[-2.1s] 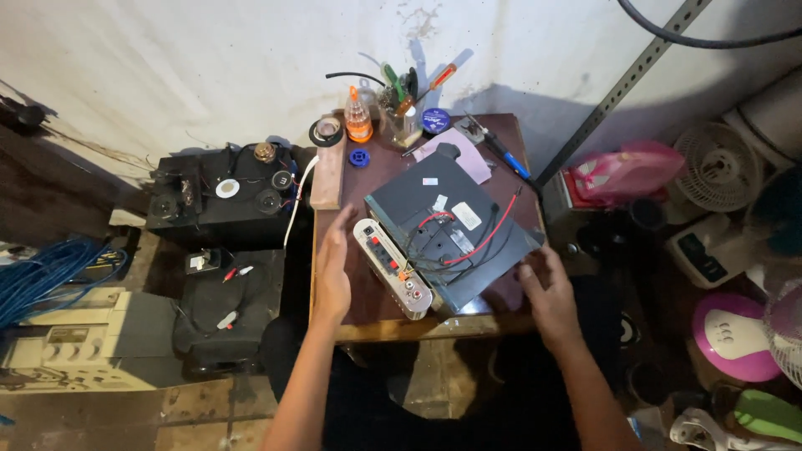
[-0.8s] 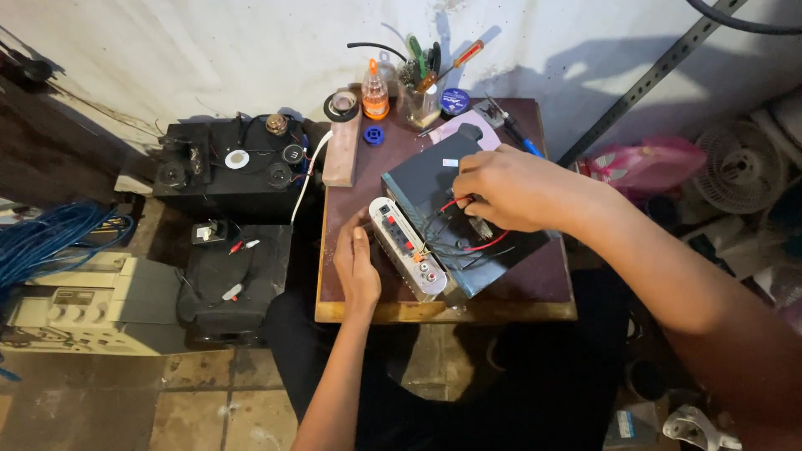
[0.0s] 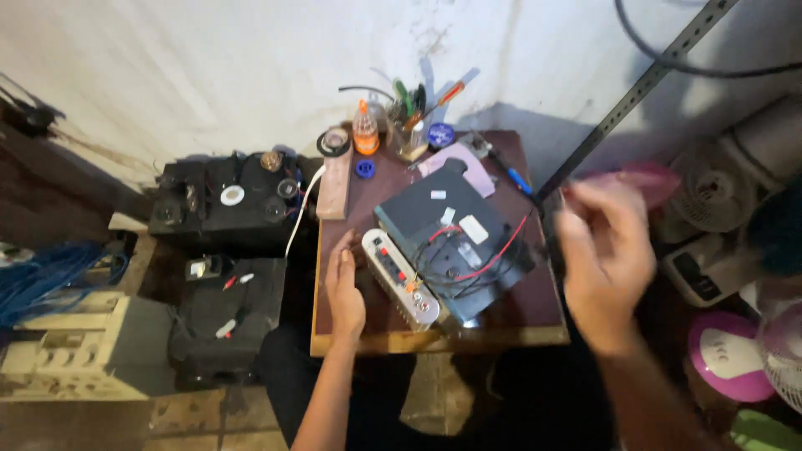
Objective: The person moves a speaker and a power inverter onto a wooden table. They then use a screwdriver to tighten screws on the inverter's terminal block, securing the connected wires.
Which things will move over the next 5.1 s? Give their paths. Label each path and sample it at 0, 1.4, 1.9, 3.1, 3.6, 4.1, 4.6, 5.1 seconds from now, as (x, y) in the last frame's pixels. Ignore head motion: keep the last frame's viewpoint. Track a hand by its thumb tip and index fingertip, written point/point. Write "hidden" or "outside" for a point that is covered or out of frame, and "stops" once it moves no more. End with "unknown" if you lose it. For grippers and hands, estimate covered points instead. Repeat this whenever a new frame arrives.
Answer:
black speaker box: (454, 242) (442, 222) stops
silver inverter with terminals: (400, 278) (443, 286) (449, 292) stops
pink cloth: (459, 163) (459, 163) (454, 161) (529, 246) (521, 254) stops
small screwdriver with dark red handle: hidden hidden hidden hidden (507, 200) (514, 344) (473, 356) (472, 353)
left hand: (347, 251)/(352, 232) (370, 273)/(384, 290) (336, 274)/(341, 261) (347, 272)/(342, 259) (344, 275)/(342, 258) (421, 283)/(430, 269) (456, 276)/(456, 269) (458, 280)/(450, 274)
right hand: (564, 211)/(579, 186) (508, 201)/(467, 193) (475, 176)/(481, 162) (492, 192)/(495, 194) (495, 200)/(503, 196) (519, 367)/(506, 339) (478, 377)/(463, 353) (478, 367)/(460, 353)

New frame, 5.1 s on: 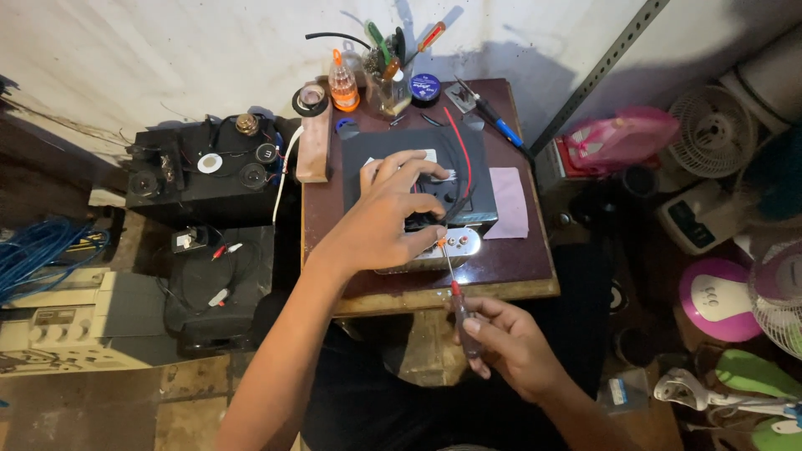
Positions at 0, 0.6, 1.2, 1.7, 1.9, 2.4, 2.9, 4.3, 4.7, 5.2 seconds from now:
right hand: (467, 322)/(449, 309) (463, 312)/(461, 317) (481, 289)/(436, 303) (471, 290)/(443, 294) (456, 298)/(453, 296) (468, 282)/(438, 284) (461, 285)/(442, 280) (457, 290)/(431, 284) stops

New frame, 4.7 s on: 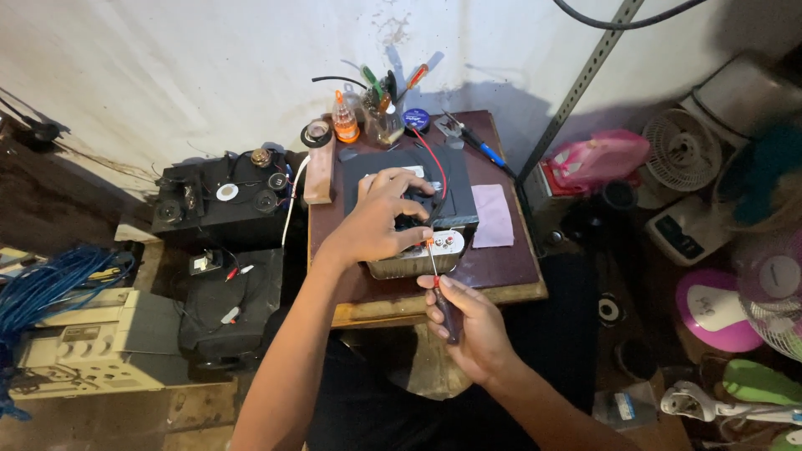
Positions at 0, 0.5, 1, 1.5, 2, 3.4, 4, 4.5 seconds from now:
red and black wires: (440, 192) (440, 192) (440, 192) (440, 192) (440, 192) (387, 152) stops
small screwdriver with dark red handle: (441, 297) (442, 297) (442, 299) (440, 296) (438, 299) (490, 247) (432, 145) (414, 149)
left hand: (432, 236)/(424, 232) (432, 237)/(424, 233) (432, 237)/(424, 233) (431, 236)/(424, 232) (431, 234)/(422, 231) (395, 138)/(375, 160) (400, 151)/(381, 148) (399, 148)/(381, 147)
right hand: (443, 282)/(421, 278) (446, 282)/(422, 282) (439, 283)/(426, 280) (441, 271)/(426, 283) (437, 280)/(422, 280) (494, 258)/(476, 231) (417, 158)/(428, 131) (395, 162)/(405, 143)

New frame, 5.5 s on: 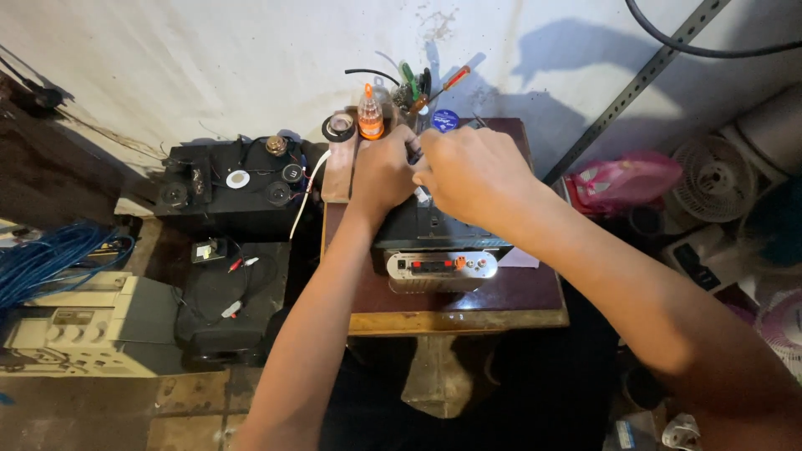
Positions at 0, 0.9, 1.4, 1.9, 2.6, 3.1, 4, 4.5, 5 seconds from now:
red and black wires: (412, 154) (422, 160) (420, 161) (417, 160) (421, 159) (419, 157) (421, 174) (415, 161) (416, 162)
small screwdriver with dark red handle: (429, 185) (508, 187) hidden hidden hidden hidden hidden hidden hidden
long screwdriver with amber handle: hidden hidden hidden (428, 95) (501, 17) (483, 124) (443, 154) (439, 158) (443, 148)
right hand: (428, 164)/(440, 162) (498, 194)/(499, 187) (494, 166)/(494, 162) (428, 108)/(431, 93) outside (493, 80)/(497, 86) (424, 120)/(427, 146) (427, 92)/(448, 142) (448, 80)/(440, 123)

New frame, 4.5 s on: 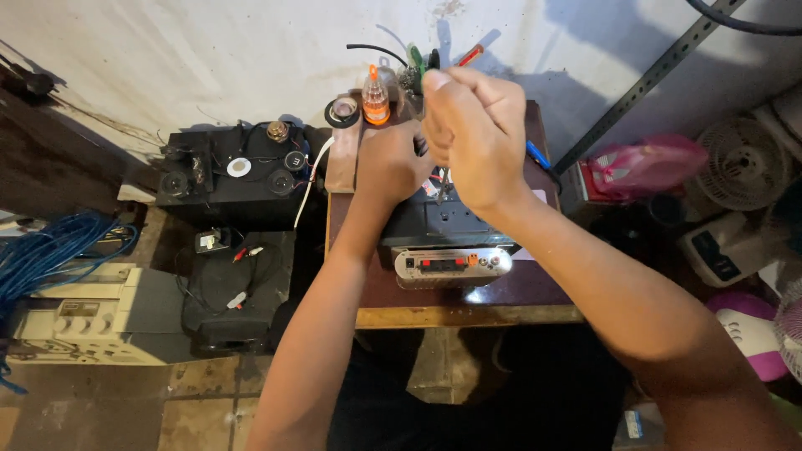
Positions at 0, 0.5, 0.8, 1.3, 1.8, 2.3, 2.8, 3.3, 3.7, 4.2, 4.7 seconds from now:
long screwdriver with amber handle: (447, 157) (452, 146) (459, 150) (458, 127) (456, 136) (457, 122) (467, 131) (457, 130) (576, 145) (556, 142) (553, 166)
right hand: (434, 81)/(457, 138) (459, 68)/(449, 117) (472, 55)/(467, 113) (468, 62)/(452, 81) (457, 88)/(452, 81) (475, 82)/(450, 98) (481, 83)/(462, 110) (481, 79)/(428, 101) (631, 99)/(580, 115) (592, 104)/(551, 112) (567, 147)/(540, 168)

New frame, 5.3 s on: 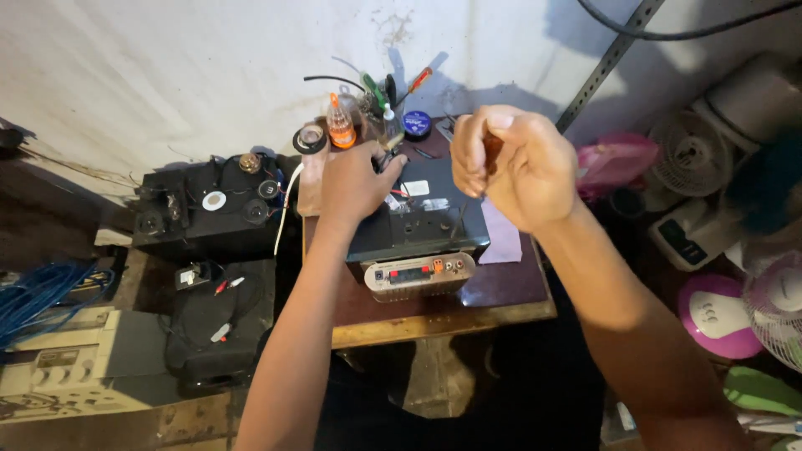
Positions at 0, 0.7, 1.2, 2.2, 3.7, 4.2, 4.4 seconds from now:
long screwdriver with amber handle: (491, 160) (483, 202) (467, 176) (477, 192) (476, 206) (493, 192) (467, 180)
right hand: (502, 127)/(482, 166) (476, 178)/(479, 224) (443, 154)/(478, 142) (467, 203)/(517, 190) (475, 208)/(522, 195) (486, 185)/(537, 182) (453, 188)/(507, 185)

